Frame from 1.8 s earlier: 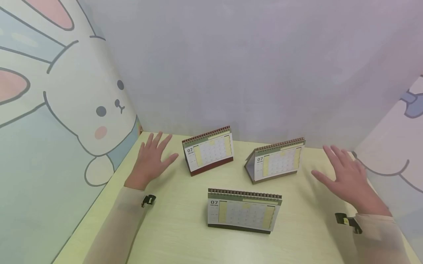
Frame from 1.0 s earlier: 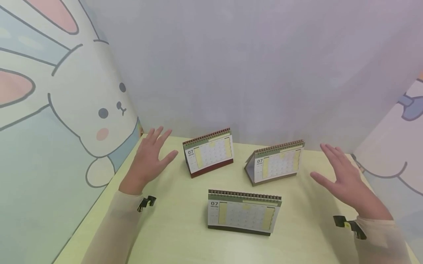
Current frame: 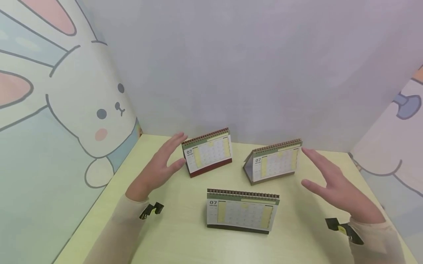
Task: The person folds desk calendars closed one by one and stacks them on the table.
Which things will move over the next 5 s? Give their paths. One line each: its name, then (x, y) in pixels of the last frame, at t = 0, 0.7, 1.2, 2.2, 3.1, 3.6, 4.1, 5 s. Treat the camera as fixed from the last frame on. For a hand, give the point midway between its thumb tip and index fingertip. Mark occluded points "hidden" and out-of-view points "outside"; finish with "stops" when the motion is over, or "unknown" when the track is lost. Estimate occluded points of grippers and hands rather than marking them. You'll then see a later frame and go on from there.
left hand: (185, 149) (191, 154) (205, 165) (211, 178) (214, 184) (217, 184) stops
right hand: (308, 168) (300, 174) (292, 181) (281, 194) (279, 192) (277, 203) (276, 203) (276, 196)

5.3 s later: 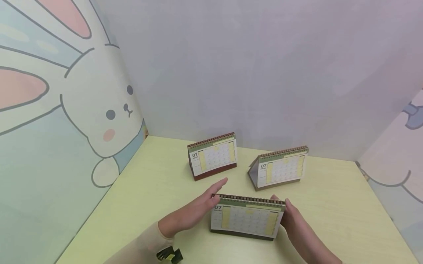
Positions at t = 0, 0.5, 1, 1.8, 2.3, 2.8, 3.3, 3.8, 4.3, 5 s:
brown 2027 spiral desk calendar: (247, 218) (246, 217) (246, 216) (246, 216) (246, 215) (246, 213) (246, 212) stops
left hand: (223, 189) (223, 188) (222, 188) (222, 188) (222, 187) (221, 186) (221, 185) (221, 185) (220, 184) (217, 183)
right hand: (281, 200) (281, 196) (282, 195) (282, 192) (282, 189) (282, 188) (283, 184) (285, 183) (287, 184) (291, 184)

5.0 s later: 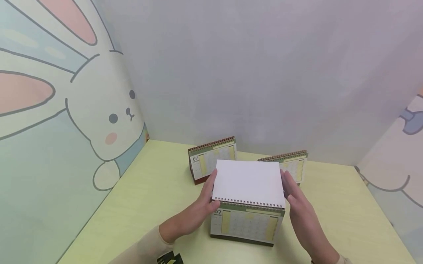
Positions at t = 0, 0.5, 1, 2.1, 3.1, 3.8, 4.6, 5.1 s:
brown 2027 spiral desk calendar: (247, 210) (246, 210) (247, 210) (247, 209) (248, 210) (248, 214) (246, 220) (250, 221)
left hand: (217, 185) (216, 184) (215, 184) (210, 181) (205, 175) stops
right hand: (291, 186) (292, 186) (294, 186) (295, 184) (294, 191) (296, 200) (300, 218) (301, 228)

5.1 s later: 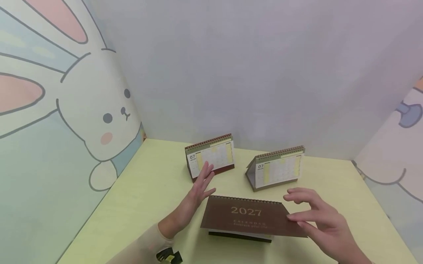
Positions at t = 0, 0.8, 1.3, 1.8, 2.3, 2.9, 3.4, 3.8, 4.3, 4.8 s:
brown 2027 spiral desk calendar: (247, 219) (247, 222) (247, 226) (247, 227) (246, 227) (243, 220) (243, 219) (243, 217) (243, 217) (244, 208)
left hand: (202, 172) (202, 172) (202, 172) (203, 173) (205, 174) (207, 176) (227, 202) (226, 208) (226, 209) (223, 204)
right hand: (297, 225) (297, 235) (296, 239) (294, 243) (294, 244) (290, 238) (280, 219) (268, 219) (265, 221) (263, 222)

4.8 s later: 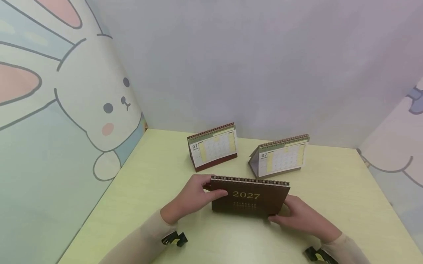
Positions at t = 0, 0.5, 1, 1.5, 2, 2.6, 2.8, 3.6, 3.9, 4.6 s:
brown 2027 spiral desk calendar: (247, 198) (244, 196) (244, 194) (243, 192) (242, 194) (241, 196) (240, 197) (241, 206) stops
left hand: (227, 194) (225, 185) (219, 182) (216, 177) (214, 176) (213, 179) (213, 181) (216, 192) (217, 194) (218, 197)
right hand: (266, 211) (273, 215) (273, 215) (276, 218) (281, 219) (277, 220) (276, 221) (274, 228) stops

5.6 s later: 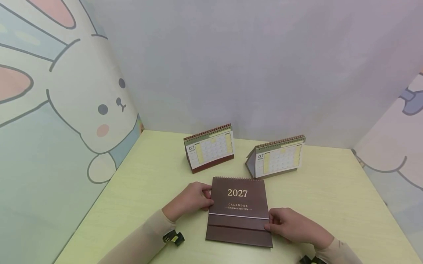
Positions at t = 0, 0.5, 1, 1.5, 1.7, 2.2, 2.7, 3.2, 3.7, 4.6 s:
left hand: (214, 199) (214, 200) (214, 200) (214, 194) (218, 190) (236, 209) (239, 213) stops
right hand: (269, 231) (270, 232) (270, 232) (273, 225) (270, 219) (255, 218) (246, 211) (243, 212) stops

